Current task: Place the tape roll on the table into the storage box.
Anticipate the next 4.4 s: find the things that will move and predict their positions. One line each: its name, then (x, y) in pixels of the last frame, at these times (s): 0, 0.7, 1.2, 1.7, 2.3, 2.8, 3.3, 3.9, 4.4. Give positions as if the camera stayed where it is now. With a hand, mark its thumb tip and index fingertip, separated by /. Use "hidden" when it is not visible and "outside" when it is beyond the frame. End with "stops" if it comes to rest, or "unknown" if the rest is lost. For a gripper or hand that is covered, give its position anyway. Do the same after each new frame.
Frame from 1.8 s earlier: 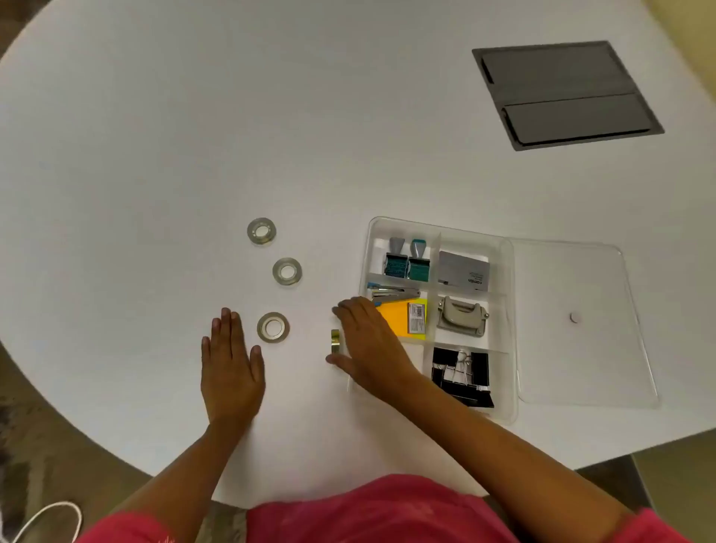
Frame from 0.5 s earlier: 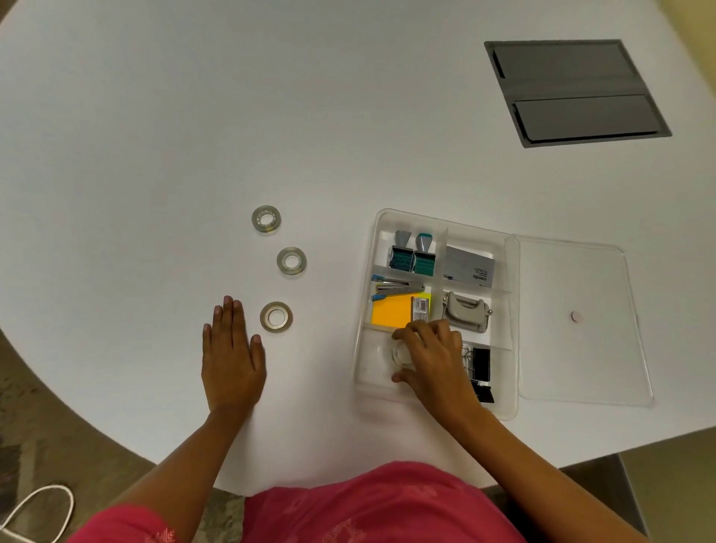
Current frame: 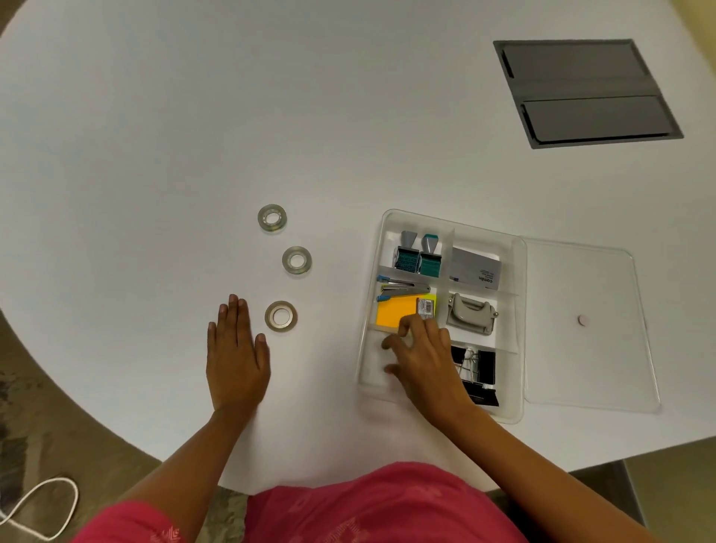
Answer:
brownish tape roll: (281, 316) (280, 318) (383, 342) (378, 361) stops
clear tape roll: (296, 260) (296, 260) (296, 260) (296, 260) (294, 261) (296, 274) (398, 349) (409, 377) (409, 377)
right hand: (393, 387)/(393, 354) (290, 333)/(265, 313) (366, 350)/(379, 323) (381, 360)/(375, 336) (315, 275)/(287, 241) (301, 286)/(288, 256) (392, 361)/(386, 327) (400, 346)/(382, 323) (300, 241)/(277, 215)

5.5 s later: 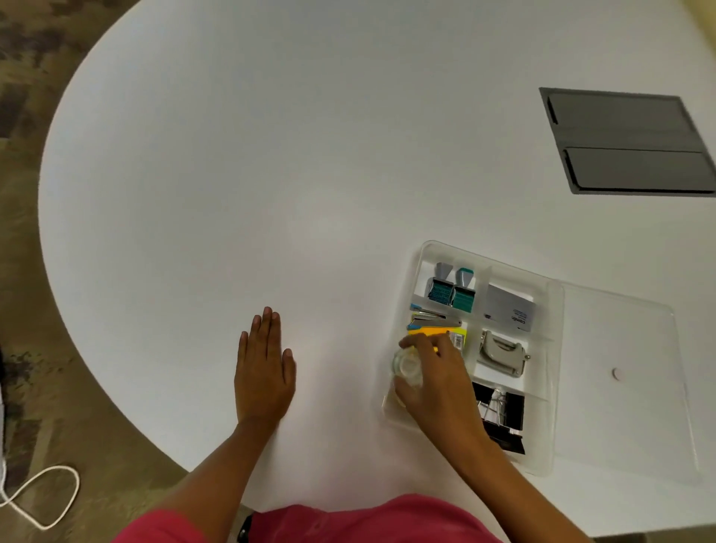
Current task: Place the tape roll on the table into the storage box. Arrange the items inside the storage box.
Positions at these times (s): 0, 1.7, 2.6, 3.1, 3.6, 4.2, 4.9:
clear tape roll: (434, 411) (434, 411) (443, 390) (443, 389) (441, 389) (441, 388) hidden
clear tape roll with patterned core: (409, 364) (409, 398) stops
left hand: (282, 353)/(271, 318) (395, 373)/(391, 357) (398, 372)/(385, 363) stops
right hand: (398, 382)/(401, 347) (457, 390)/(461, 365) (458, 400)/(466, 393) (448, 405)/(463, 394) (444, 426)/(454, 411) (430, 425)/(458, 399) (427, 405)/(425, 402)

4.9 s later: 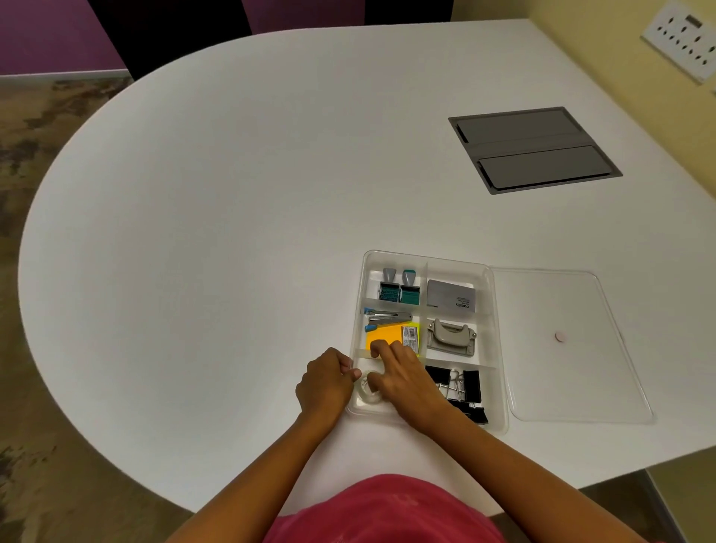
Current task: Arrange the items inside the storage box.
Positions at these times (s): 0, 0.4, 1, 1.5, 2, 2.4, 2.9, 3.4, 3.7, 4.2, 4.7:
clear tape roll with patterned core: (370, 387) (372, 388) (375, 383) (374, 382) (373, 371) stops
right hand: (390, 394)/(385, 389) (392, 407)/(388, 394) (390, 413)/(392, 392) (393, 401)/(373, 391) (388, 389)/(380, 382) (380, 383)/(372, 363) (388, 385)/(382, 364) (387, 382)/(378, 365) (378, 401)/(388, 385) (388, 398)/(388, 394) (370, 392)/(387, 383)

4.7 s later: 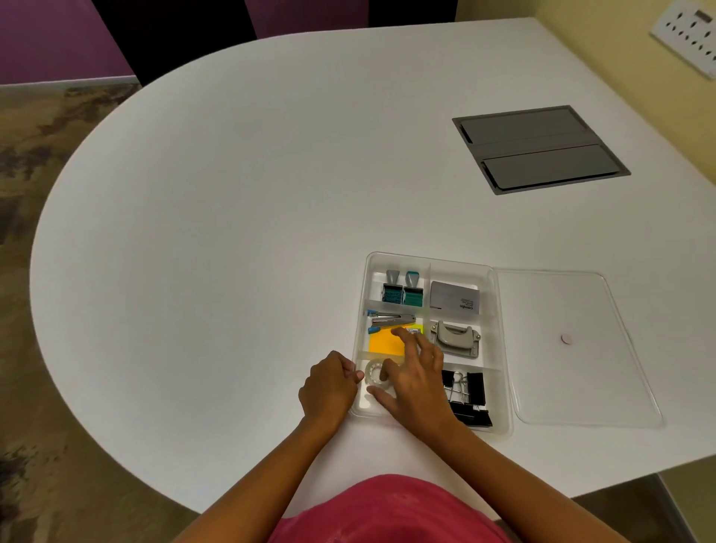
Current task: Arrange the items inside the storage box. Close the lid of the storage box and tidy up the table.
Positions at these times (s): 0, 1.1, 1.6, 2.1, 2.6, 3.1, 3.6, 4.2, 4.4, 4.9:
clear plastic box lid: (571, 343) (571, 343) (575, 343) (582, 240) (458, 311) (430, 339) stops
left hand: (359, 366)/(349, 367) (356, 368)/(349, 372) (358, 369)/(350, 374) (359, 370)/(351, 374) (338, 377)/(349, 371) (348, 388)/(349, 389) (352, 403)/(349, 400) (352, 401)/(349, 402) (354, 387)/(350, 390) (373, 298)/(362, 300)
right hand: (372, 394)/(390, 385) (520, 408)/(526, 416) (538, 401)/(534, 404) (568, 368)/(588, 396) (541, 369)/(573, 408) (504, 413)/(518, 413) (508, 431)/(508, 439) (505, 437)/(507, 438) (503, 414)/(510, 420) (494, 313)/(502, 323)

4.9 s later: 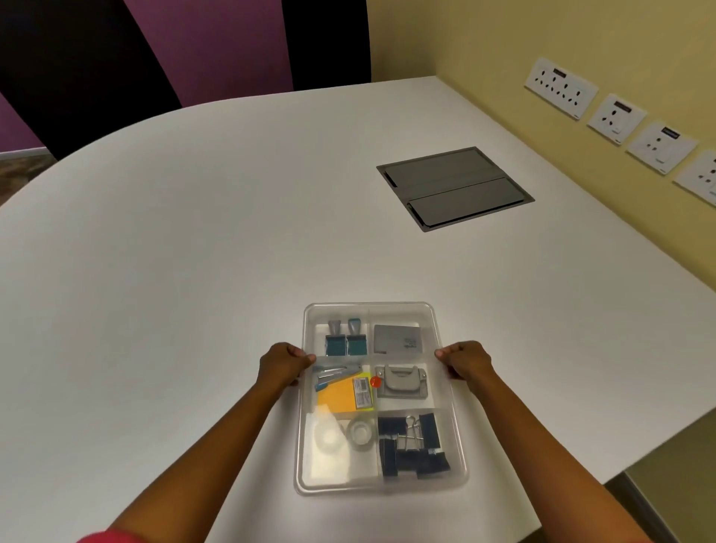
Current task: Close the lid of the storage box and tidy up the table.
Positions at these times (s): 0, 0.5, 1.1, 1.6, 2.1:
left hand: (314, 354)/(302, 358) (312, 307)/(306, 313) (314, 306)/(304, 312) (342, 371)/(313, 339) (342, 373)/(313, 340)
right hand: (434, 350)/(442, 359) (420, 308)/(428, 314) (423, 303)/(428, 312) (412, 362)/(433, 331) (409, 363)/(433, 331)

